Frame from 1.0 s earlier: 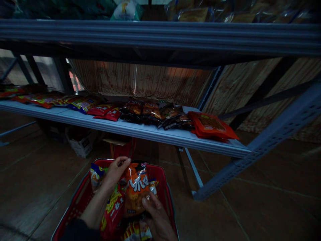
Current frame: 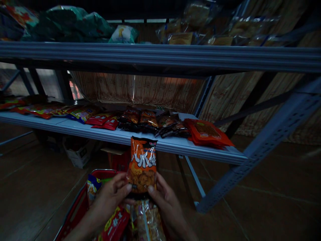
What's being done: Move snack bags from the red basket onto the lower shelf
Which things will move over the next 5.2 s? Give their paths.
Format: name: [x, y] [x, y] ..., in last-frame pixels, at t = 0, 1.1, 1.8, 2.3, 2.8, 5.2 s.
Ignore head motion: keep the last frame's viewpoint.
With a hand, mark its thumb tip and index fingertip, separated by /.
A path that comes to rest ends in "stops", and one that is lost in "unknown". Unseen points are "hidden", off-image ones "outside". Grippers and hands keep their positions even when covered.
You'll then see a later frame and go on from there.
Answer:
orange and black snack bag: [142, 167] [147, 115] [145, 115] [149, 116] [150, 114] hidden
left hand: [134, 184]/[135, 175] [146, 114]/[146, 113] [138, 114]/[139, 111] [152, 112]/[148, 111] [150, 109]/[146, 108] [163, 123]/[167, 119]
right hand: [150, 186]/[148, 168] [152, 112]/[154, 106] [152, 110]/[149, 107] [156, 112]/[152, 112] [157, 108]/[153, 113] [151, 99]/[149, 95]

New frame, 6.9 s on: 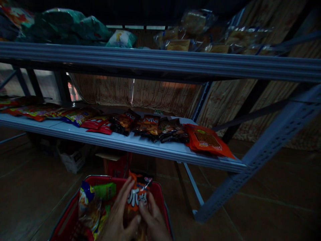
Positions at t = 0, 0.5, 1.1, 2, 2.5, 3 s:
orange and black snack bag: [137, 203] [141, 200] [139, 122] [143, 122] [140, 121] [136, 121]
left hand: [134, 207]/[130, 181] [131, 205]/[131, 194] [138, 111]/[139, 116] [136, 115]/[136, 112] [138, 113]/[138, 113] [131, 116]/[128, 115]
right hand: [144, 198]/[141, 188] [144, 198]/[143, 187] [143, 124]/[149, 118] [152, 123]/[149, 117] [141, 121]/[142, 115] [139, 121]/[138, 114]

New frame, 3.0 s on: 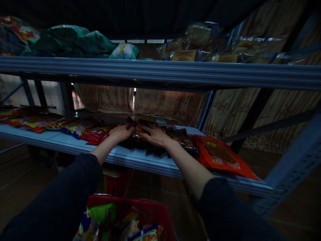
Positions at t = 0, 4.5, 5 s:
right hand: [142, 133]/[141, 126] outside outside

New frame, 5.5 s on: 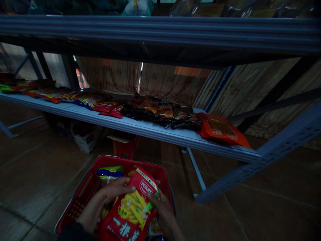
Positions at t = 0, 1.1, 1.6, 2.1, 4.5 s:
red snack bag with yellow sticks pictured: [131, 208] [136, 192] [134, 192] [133, 192] [122, 176]
left hand: [136, 189]/[138, 189] [137, 171]/[136, 173] [135, 172]/[136, 173] [133, 172]/[133, 173] [115, 175]/[118, 174]

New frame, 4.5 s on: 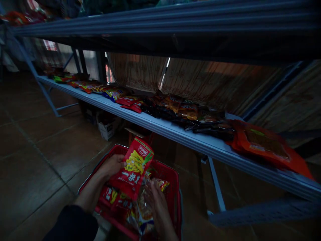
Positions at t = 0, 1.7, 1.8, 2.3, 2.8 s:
red snack bag with yellow sticks pictured: [133, 167] [110, 148] [108, 147] [100, 146] [98, 147]
red plastic shopping basket: [134, 194] [100, 151] [97, 148] [96, 153] [96, 153]
left hand: [128, 164]/[131, 164] [100, 145]/[109, 150] [100, 143]/[109, 149] [92, 140]/[101, 144] [99, 136]/[103, 138]
right hand: [153, 183]/[150, 178] [133, 159]/[134, 162] [130, 155]/[129, 159] [105, 148]/[113, 149] [101, 151]/[107, 149]

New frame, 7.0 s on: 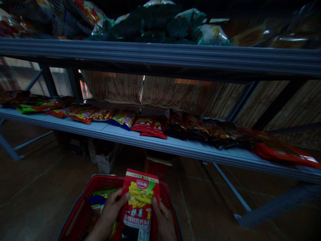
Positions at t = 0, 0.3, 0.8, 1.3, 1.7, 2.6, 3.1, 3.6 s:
red snack bag with yellow sticks pictured: [138, 204] [139, 207] [136, 211] [131, 203] [126, 199] [134, 203] [138, 200] [134, 194]
left hand: [130, 193]/[133, 190] [131, 194]/[133, 190] [132, 196]/[133, 195] [129, 190]/[131, 190] [128, 189]/[128, 184] [117, 186]/[117, 185] [131, 206]/[133, 198] [126, 202]/[129, 191]
right hand: [152, 198]/[148, 196] [153, 198]/[148, 197] [151, 201]/[144, 197] [158, 201]/[156, 190] [128, 227]/[135, 197] [142, 209]/[138, 205] [149, 204]/[142, 207] [145, 212]/[140, 205]

